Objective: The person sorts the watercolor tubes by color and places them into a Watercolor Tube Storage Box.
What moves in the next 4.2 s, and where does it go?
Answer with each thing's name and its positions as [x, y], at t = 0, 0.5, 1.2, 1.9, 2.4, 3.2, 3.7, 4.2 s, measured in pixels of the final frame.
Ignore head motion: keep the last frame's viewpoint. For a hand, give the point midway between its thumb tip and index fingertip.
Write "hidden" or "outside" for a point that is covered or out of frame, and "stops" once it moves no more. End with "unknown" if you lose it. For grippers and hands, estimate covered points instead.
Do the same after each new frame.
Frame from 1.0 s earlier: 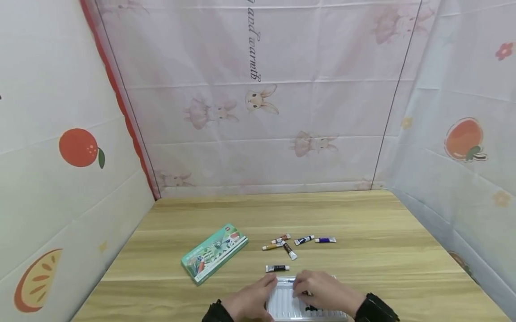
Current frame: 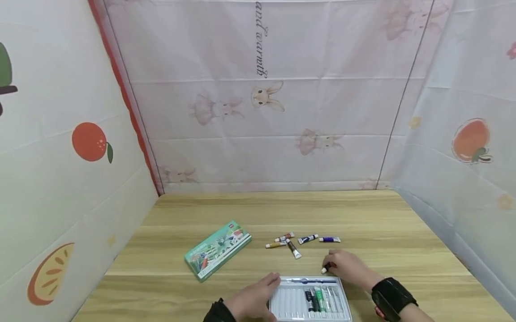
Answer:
black paint tube: [329, 266] [330, 265] [316, 273] [303, 287] [301, 296] [305, 294] stops
right hand: [321, 268] [322, 266] [306, 275] [293, 289] [294, 299] [301, 295] [320, 239] [323, 246]

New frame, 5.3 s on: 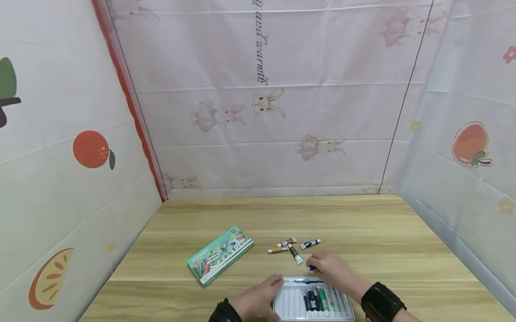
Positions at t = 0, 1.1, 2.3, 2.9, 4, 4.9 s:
purple paint tube: [313, 267] [302, 306] stops
dark blue paint tube: [310, 243] [310, 243] [313, 251] [321, 257] [298, 282] [295, 303]
right hand: [305, 268] [294, 305] [311, 254] [315, 257] [290, 284] [288, 306]

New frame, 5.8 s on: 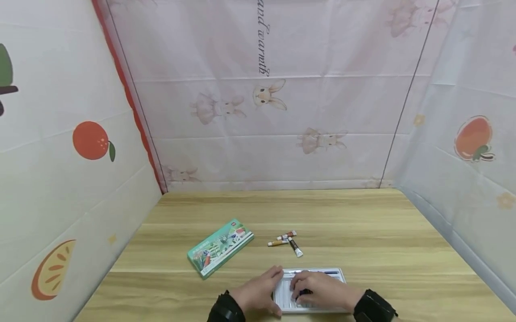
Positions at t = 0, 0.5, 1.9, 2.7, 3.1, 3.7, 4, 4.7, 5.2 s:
yellow ochre paint tube: [277, 242] [277, 242] [283, 257] [288, 290] [286, 294] [290, 292] stops
right hand: [290, 300] [285, 274] [278, 262] [281, 293] [278, 298] [285, 299] [285, 270] [290, 247] [284, 256]

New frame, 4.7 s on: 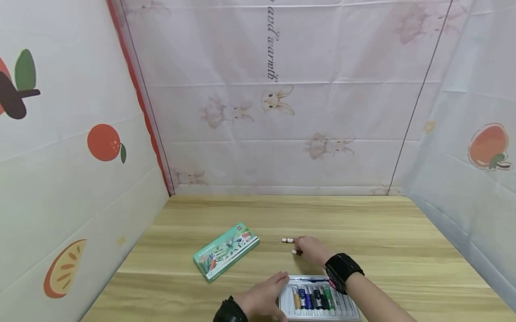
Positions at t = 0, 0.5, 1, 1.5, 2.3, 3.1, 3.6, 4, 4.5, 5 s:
dark brown paint tube: [299, 252] [297, 260] [290, 281] [291, 293] [291, 302] [292, 301] [292, 301] [292, 301] hidden hidden
red-brown paint tube: [291, 240] [291, 240] [291, 240] [291, 240] [291, 240] [288, 240] [290, 245] [289, 272] [286, 294] [286, 297]
right hand: [296, 252] [289, 261] [282, 284] [281, 297] [286, 303] [284, 240] [286, 247] [281, 273] [280, 296] [279, 300]

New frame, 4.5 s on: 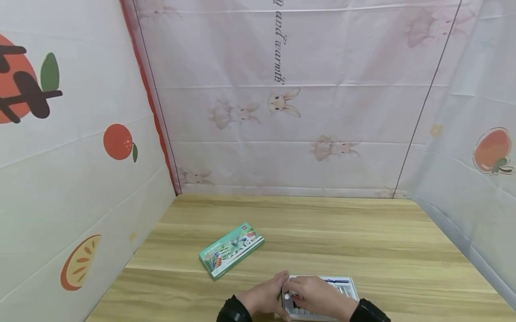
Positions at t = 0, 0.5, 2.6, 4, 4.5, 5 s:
white plastic paint tube tray: [321, 300] [320, 299] [311, 265] stops
red-brown paint tube: [289, 293] [289, 296] [286, 262] hidden hidden hidden
left hand: [288, 294] [288, 294] [300, 280] [298, 269] [300, 269] [302, 267]
right hand: [283, 295] [283, 299] [319, 266] [310, 271] [307, 274] [311, 272]

